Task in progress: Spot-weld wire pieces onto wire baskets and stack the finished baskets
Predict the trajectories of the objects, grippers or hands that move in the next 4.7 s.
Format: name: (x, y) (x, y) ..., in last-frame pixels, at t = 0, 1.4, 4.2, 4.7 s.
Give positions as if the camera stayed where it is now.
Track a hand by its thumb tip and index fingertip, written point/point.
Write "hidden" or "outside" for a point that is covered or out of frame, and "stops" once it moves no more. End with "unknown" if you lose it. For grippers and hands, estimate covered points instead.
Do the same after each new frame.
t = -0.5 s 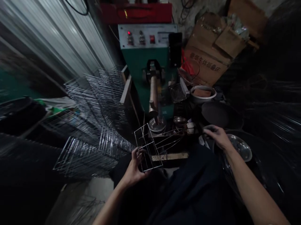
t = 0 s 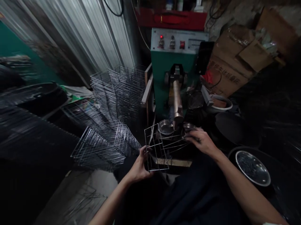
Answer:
wire basket: (159, 146) (155, 140) (142, 131) (140, 125)
left hand: (154, 171)/(148, 147) (151, 159)/(146, 140) (142, 161)/(131, 130) (143, 151)/(131, 122)
right hand: (186, 137)/(184, 138) (177, 135)/(173, 135) (180, 140)/(173, 137) (179, 136)/(172, 133)

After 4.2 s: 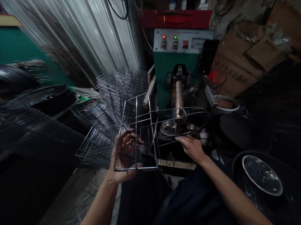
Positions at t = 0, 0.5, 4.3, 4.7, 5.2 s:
wire basket: (143, 133) (141, 127) hidden hidden hidden
wire basket: hidden hidden (164, 172) (168, 157) (162, 151)
U-shaped wire piece: hidden hidden hidden (221, 137) (192, 151)
left hand: (141, 164)/(131, 132) (142, 154)/(131, 123) (166, 200)/(158, 166) (167, 188)/(159, 155) (161, 181)/(154, 148)

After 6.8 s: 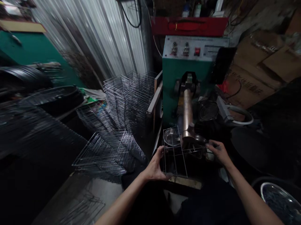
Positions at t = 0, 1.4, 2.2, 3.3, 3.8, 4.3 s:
wire basket: (175, 153) (176, 150) (174, 150) (173, 166) (175, 164) (177, 160)
U-shaped wire piece: (190, 149) (198, 148) (196, 147) (194, 154) hidden hidden
U-shaped wire piece: hidden hidden outside (193, 163) (191, 158) (192, 155)
left hand: (170, 176)/(165, 146) (173, 171)/(168, 145) (174, 169)/(168, 146) (168, 194)/(164, 161) (169, 189)/(165, 156) (171, 183)/(167, 154)
right hand: (206, 144)/(213, 150) outside outside (210, 151)/(215, 158) (210, 147)/(213, 152) (211, 146)/(214, 151)

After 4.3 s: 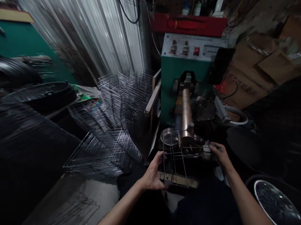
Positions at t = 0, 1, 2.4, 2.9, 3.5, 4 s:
wire basket: (175, 161) (163, 181) (173, 163) (175, 163) (174, 159) (174, 157)
U-shaped wire piece: (190, 155) (184, 173) (189, 154) (189, 155) (189, 157) hidden
left hand: (169, 184)/(166, 154) outside/(150, 170) (166, 187)/(164, 155) (166, 187)/(164, 154) (169, 185)/(166, 154) (168, 178)/(163, 149)
right hand: (209, 146)/(212, 151) (209, 195)/(199, 184) (203, 148)/(209, 154) (202, 147)/(210, 153) (203, 151)/(204, 156) (196, 144)/(201, 149)

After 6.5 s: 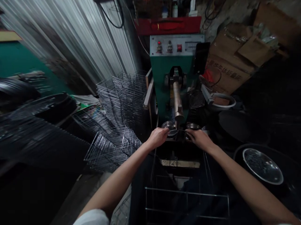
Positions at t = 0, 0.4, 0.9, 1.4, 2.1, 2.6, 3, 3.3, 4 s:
wire basket: (185, 194) (190, 192) (192, 192) (186, 196) (185, 210) (187, 205) (190, 201) (192, 197) (192, 198)
left hand: (168, 132)/(168, 135) (168, 133)/(168, 136) (168, 133)/(168, 136) (168, 134)/(168, 135) (166, 142)/(168, 140) (168, 139)/(169, 137) (169, 136)/(169, 138) (169, 133)/(168, 136) (169, 133)/(169, 135)
right hand: (188, 134)/(184, 131) (187, 133)/(183, 133) (187, 132)/(183, 133) (187, 133)/(186, 134) (196, 141)/(193, 138) (190, 138)/(185, 134) (188, 135)/(186, 135) (187, 133)/(186, 134) (187, 133)/(185, 133)

